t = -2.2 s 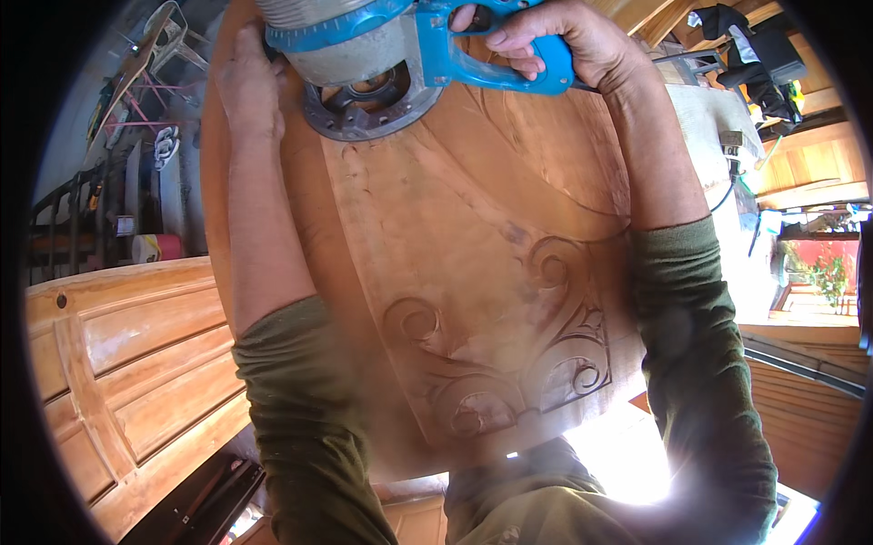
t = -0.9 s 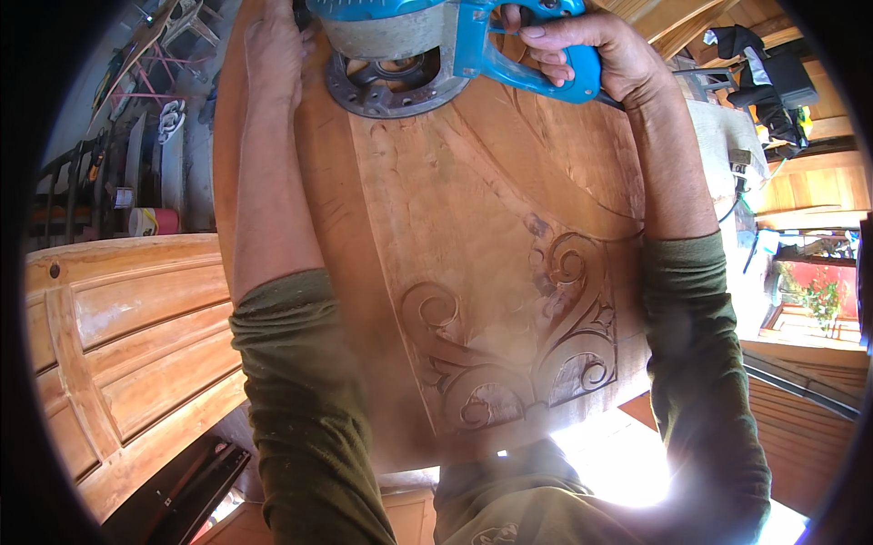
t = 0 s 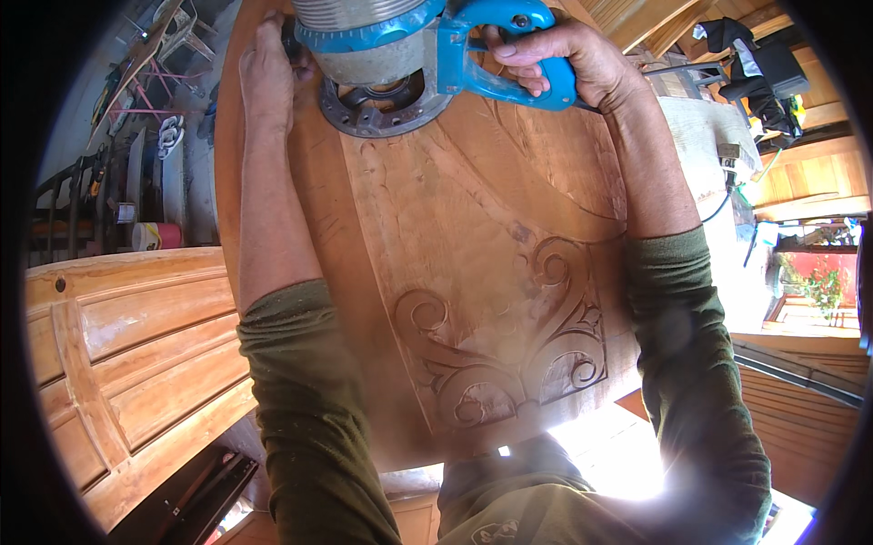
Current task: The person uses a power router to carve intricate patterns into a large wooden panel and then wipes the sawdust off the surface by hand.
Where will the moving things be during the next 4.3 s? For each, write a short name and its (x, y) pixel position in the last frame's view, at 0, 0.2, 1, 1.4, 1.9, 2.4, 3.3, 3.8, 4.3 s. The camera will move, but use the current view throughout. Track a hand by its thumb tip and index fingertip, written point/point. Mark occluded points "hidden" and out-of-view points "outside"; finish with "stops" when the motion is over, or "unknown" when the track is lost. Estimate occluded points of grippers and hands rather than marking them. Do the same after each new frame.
blue and grey power router: (387, 52) (386, 51) (386, 53) (387, 53) (385, 54) (366, 55) (358, 62) (350, 67) (346, 70)
left hand: (272, 23)/(298, 22) (268, 20)/(285, 13) (269, 18)/(268, 14) (246, 27)/(260, 27) (264, 21)/(293, 25) (247, 33)/(255, 28) (237, 39)/(251, 29) (227, 46)/(250, 34) (223, 50)/(249, 36)
right hand: (497, 57)/(496, 56) (494, 56)/(501, 58) (496, 58)/(497, 57) (498, 57)/(495, 55) (496, 56)/(500, 53) (470, 58)/(481, 59) (462, 64)/(470, 65) (453, 66)/(457, 65) (449, 70)/(453, 68)

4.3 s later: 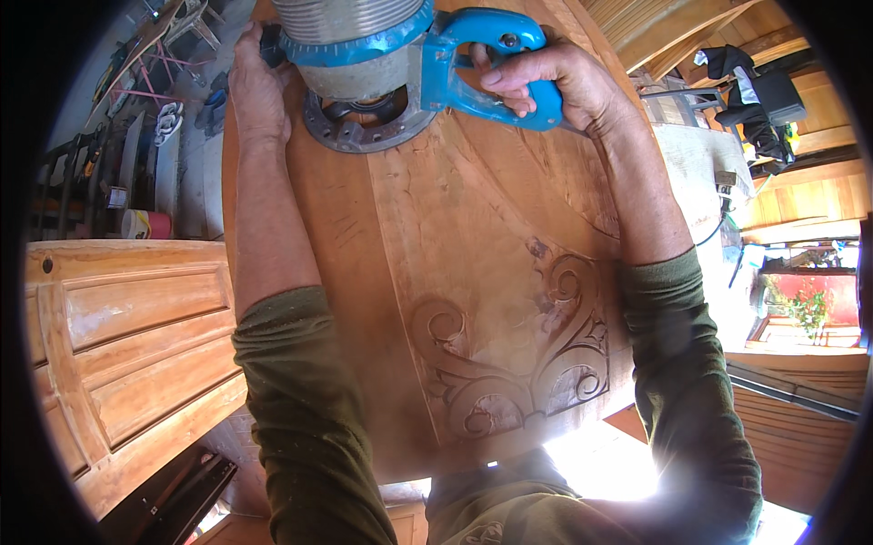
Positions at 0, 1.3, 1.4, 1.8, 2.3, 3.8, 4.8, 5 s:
left hand: (246, 31)/(271, 21) (250, 35)/(261, 29) (249, 36)/(259, 30) (246, 39)/(256, 28) (410, 48)/outside (420, 59)/outside (397, 67)/outside (382, 66)/(214, 5)
right hand: (485, 81)/(486, 80) (491, 85)/(497, 82) (489, 86)/(495, 82) (495, 89)/(496, 89) (498, 93)/(481, 91) (498, 94)/(476, 101) (492, 102)/(488, 108) (498, 101)/(480, 103)

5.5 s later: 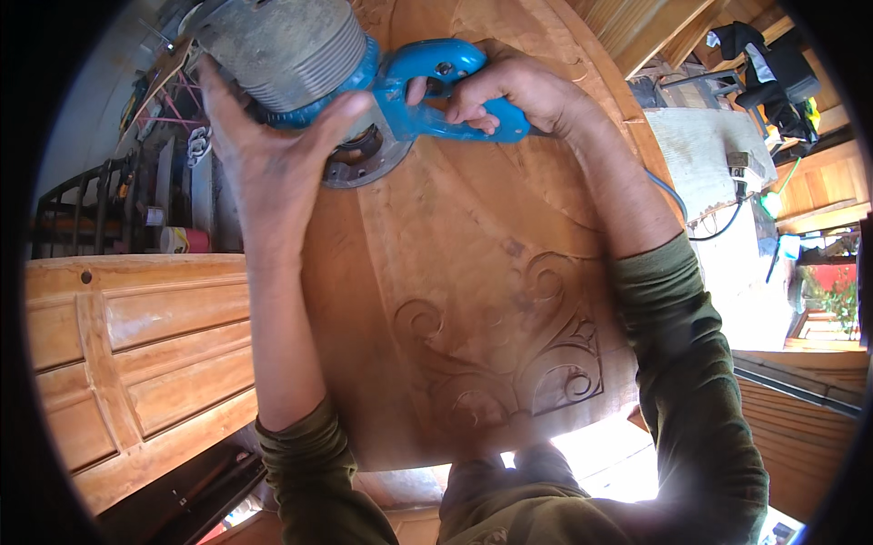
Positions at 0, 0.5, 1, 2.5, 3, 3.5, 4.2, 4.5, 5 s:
blue and grey power router: (337, 97) (337, 96) (332, 104) (364, 96) (358, 96) (357, 106) (370, 97) (457, 82) (620, 89)
left hand: (360, 100)/(205, 64) (363, 96)/(212, 67) (359, 86)/(244, 50) (253, 87)/(252, 79) (249, 91)/(251, 85) (244, 93)/(244, 83) (232, 89)/(251, 74) (331, 90)/(294, 51) (458, 73)/(465, 59)
right hand: (457, 114)/(424, 108) (456, 114)/(427, 107) (457, 120)/(412, 107) (454, 79)/(458, 70) (451, 77)/(453, 66) (447, 92)/(454, 78) (475, 74)/(484, 72) (574, 84)/(571, 75) (704, 145)/(696, 105)

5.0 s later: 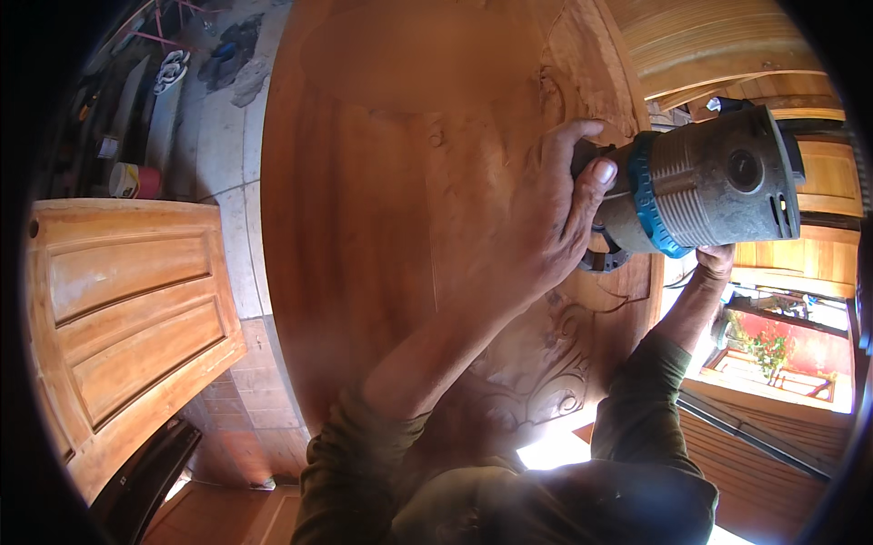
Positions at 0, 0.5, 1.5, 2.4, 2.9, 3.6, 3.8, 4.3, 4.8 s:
blue and grey power router: (671, 191) (588, 143) (475, 120) (466, 113) (476, 109) (463, 113) (457, 113) (463, 115) (479, 118)
left hand: (608, 167)/(594, 134) (482, 48)/(487, 42) (311, 66)/(326, 23) (320, 47)/(329, 24) (345, 46)/(336, 33) (318, 45)/(318, 33) (306, 46)/(319, 39) (313, 44)/(317, 30) (310, 45)/(310, 28)
right hand: (700, 236)/(704, 200) (649, 184)/(643, 167) (583, 147)/(565, 122) (574, 142)/(570, 126) (576, 142)/(573, 130) (573, 154)/(568, 132) (571, 157)/(566, 137) (579, 158)/(571, 132) (590, 169)/(583, 143)

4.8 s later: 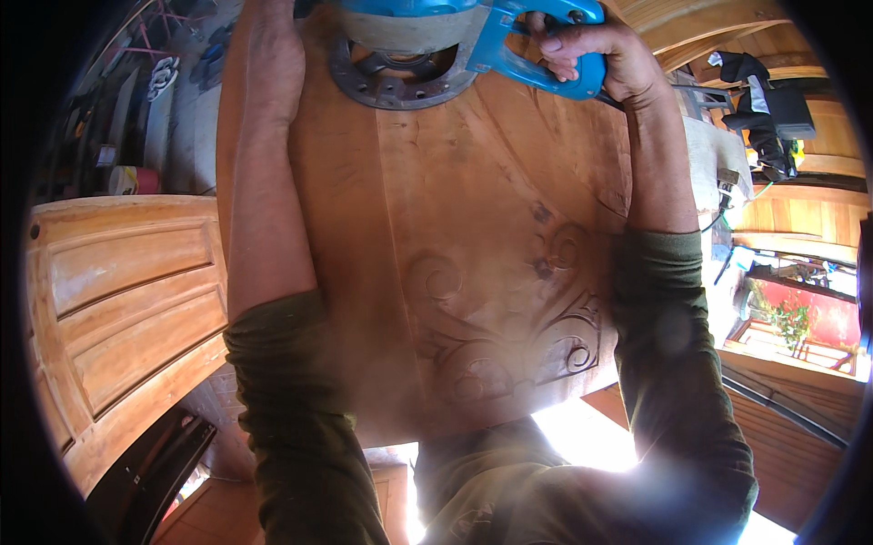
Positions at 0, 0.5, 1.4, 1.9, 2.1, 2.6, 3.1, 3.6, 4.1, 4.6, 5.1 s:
blue and grey power router: (423, 25) (412, 31) (408, 40) (409, 41) (409, 44) (410, 51) (412, 62) (413, 74) (416, 77) (421, 75) (431, 69)
left hand: outside outside outside outside (266, 7)/outside (259, 9)/outside (258, 16)/(290, 2) (255, 28)/(289, 11) (259, 36)/(275, 13) (247, 26)/(263, 9) (247, 28)/(271, 13)
right hand: (554, 51)/(542, 30) (540, 53)/(531, 33) (540, 60)/(527, 39) (541, 66)/(533, 44) (543, 72)/(534, 47) (539, 73)/(544, 77) (542, 87)/(549, 89) (545, 100)/(547, 98) (552, 113)/(552, 106) (555, 110)/(563, 111) (561, 109)/(571, 111)

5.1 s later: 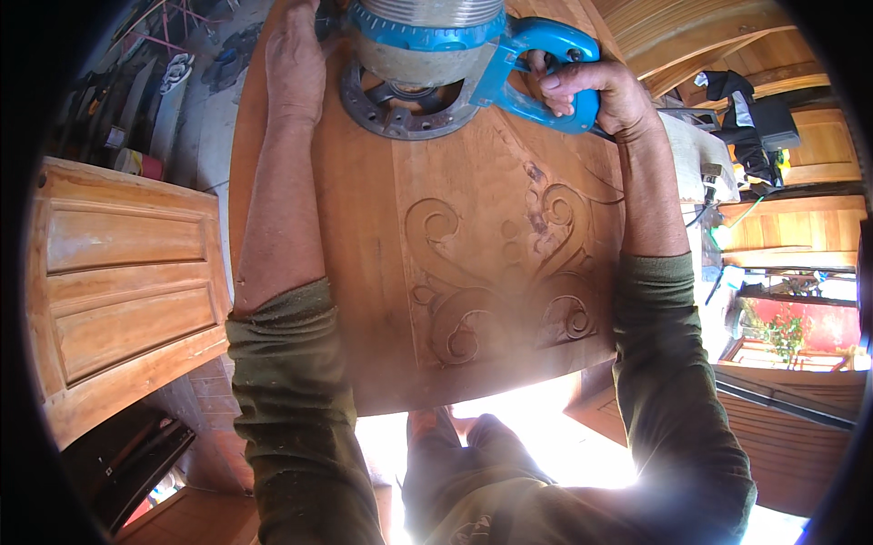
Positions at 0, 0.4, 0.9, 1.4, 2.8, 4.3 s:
blue and grey power router: (434, 54) (428, 58) (428, 62) (426, 62) (428, 68) (419, 70)
right hand: (544, 81)/(553, 86) (540, 83)/(548, 87) (544, 94)/(533, 81) (541, 91)/(560, 99) (543, 104)/(551, 105) (540, 105)/(543, 103)

